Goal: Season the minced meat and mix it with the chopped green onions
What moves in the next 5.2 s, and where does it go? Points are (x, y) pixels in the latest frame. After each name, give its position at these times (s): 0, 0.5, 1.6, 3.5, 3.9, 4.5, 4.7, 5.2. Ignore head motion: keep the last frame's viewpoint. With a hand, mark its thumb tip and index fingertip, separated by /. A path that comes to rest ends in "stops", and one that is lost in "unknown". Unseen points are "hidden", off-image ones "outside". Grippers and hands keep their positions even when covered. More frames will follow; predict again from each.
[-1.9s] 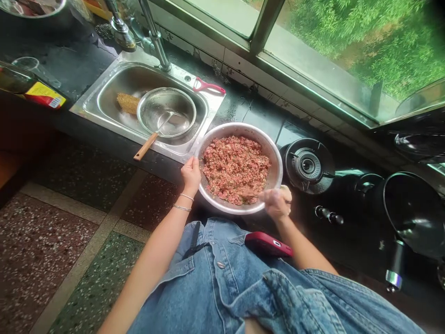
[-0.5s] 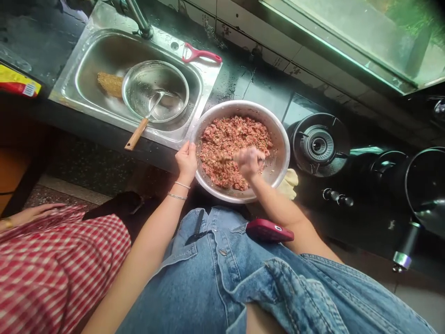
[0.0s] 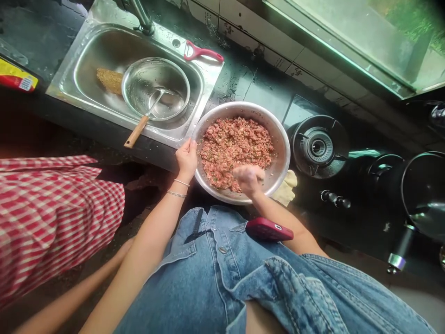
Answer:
pair of dark chopsticks: (255, 163) (272, 168) (268, 193) (266, 145) (261, 150) (243, 190) (263, 155) (262, 154)

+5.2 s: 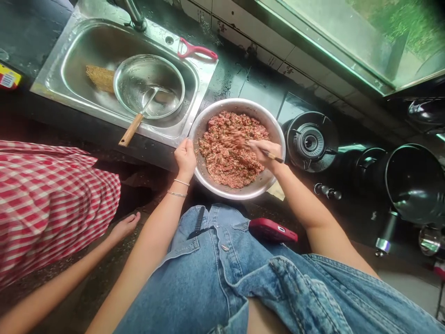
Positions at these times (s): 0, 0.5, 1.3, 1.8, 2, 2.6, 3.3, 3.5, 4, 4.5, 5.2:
pair of dark chopsticks: (259, 150) (263, 159) (231, 187) (215, 200) (220, 189) (220, 179) (230, 175) (228, 167) (232, 168) (160, 135) (187, 117)
left hand: (190, 139)/(195, 143) (189, 140)/(195, 145) (233, 186)/(232, 194) (226, 202)/(226, 201) (231, 192)/(227, 192) (231, 181)/(226, 178) (232, 192)/(227, 187) (227, 185)/(225, 181) (220, 180)/(226, 189) (158, 151)/(163, 151) (187, 128)/(192, 129)
right hand: (249, 151)/(245, 150) (248, 157)/(246, 158) (236, 177)/(236, 175) (238, 174)/(231, 189) (233, 173)/(225, 186) (230, 166)/(226, 171) (243, 145)/(243, 152) (245, 148)/(240, 150) (244, 142)/(238, 152) (251, 155)/(249, 156) (248, 163)/(247, 163)

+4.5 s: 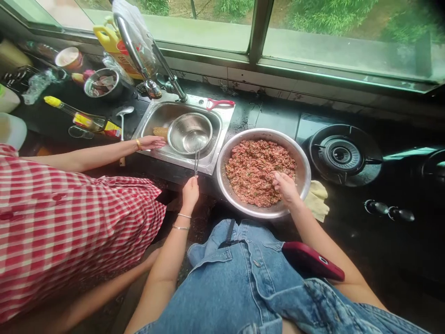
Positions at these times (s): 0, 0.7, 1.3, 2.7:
pair of dark chopsticks: (196, 165) (215, 149) hidden hidden
left hand: (195, 177)/(199, 177) (216, 157)/(219, 157) (201, 156)/(204, 158) (226, 149)/(229, 147)
right hand: (273, 173)/(272, 175) (271, 180)/(271, 181) (272, 181)/(267, 185) (249, 154)/(242, 157)

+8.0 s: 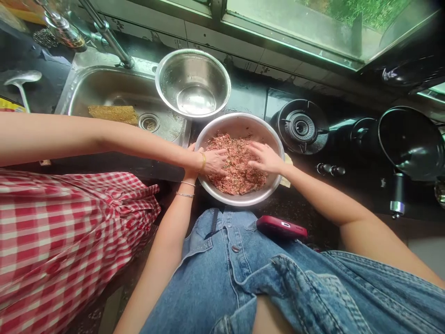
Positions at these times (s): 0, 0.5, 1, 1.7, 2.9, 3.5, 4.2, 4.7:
left hand: (206, 143)/(208, 148) (217, 156)/(217, 156) unknown
right hand: (248, 161)/(245, 147) (233, 149)/(229, 144) (237, 188)/(224, 178) (236, 168)/(229, 157) (242, 164)/(233, 151) (242, 178)/(229, 173) (246, 179)/(233, 174) (233, 174)/(223, 165)

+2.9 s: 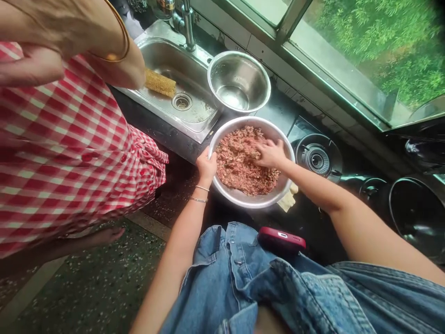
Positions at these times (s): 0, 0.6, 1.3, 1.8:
right hand: (252, 171)/(247, 156) (247, 183)/(236, 174) (250, 186)/(239, 177) (240, 175)/(233, 164)

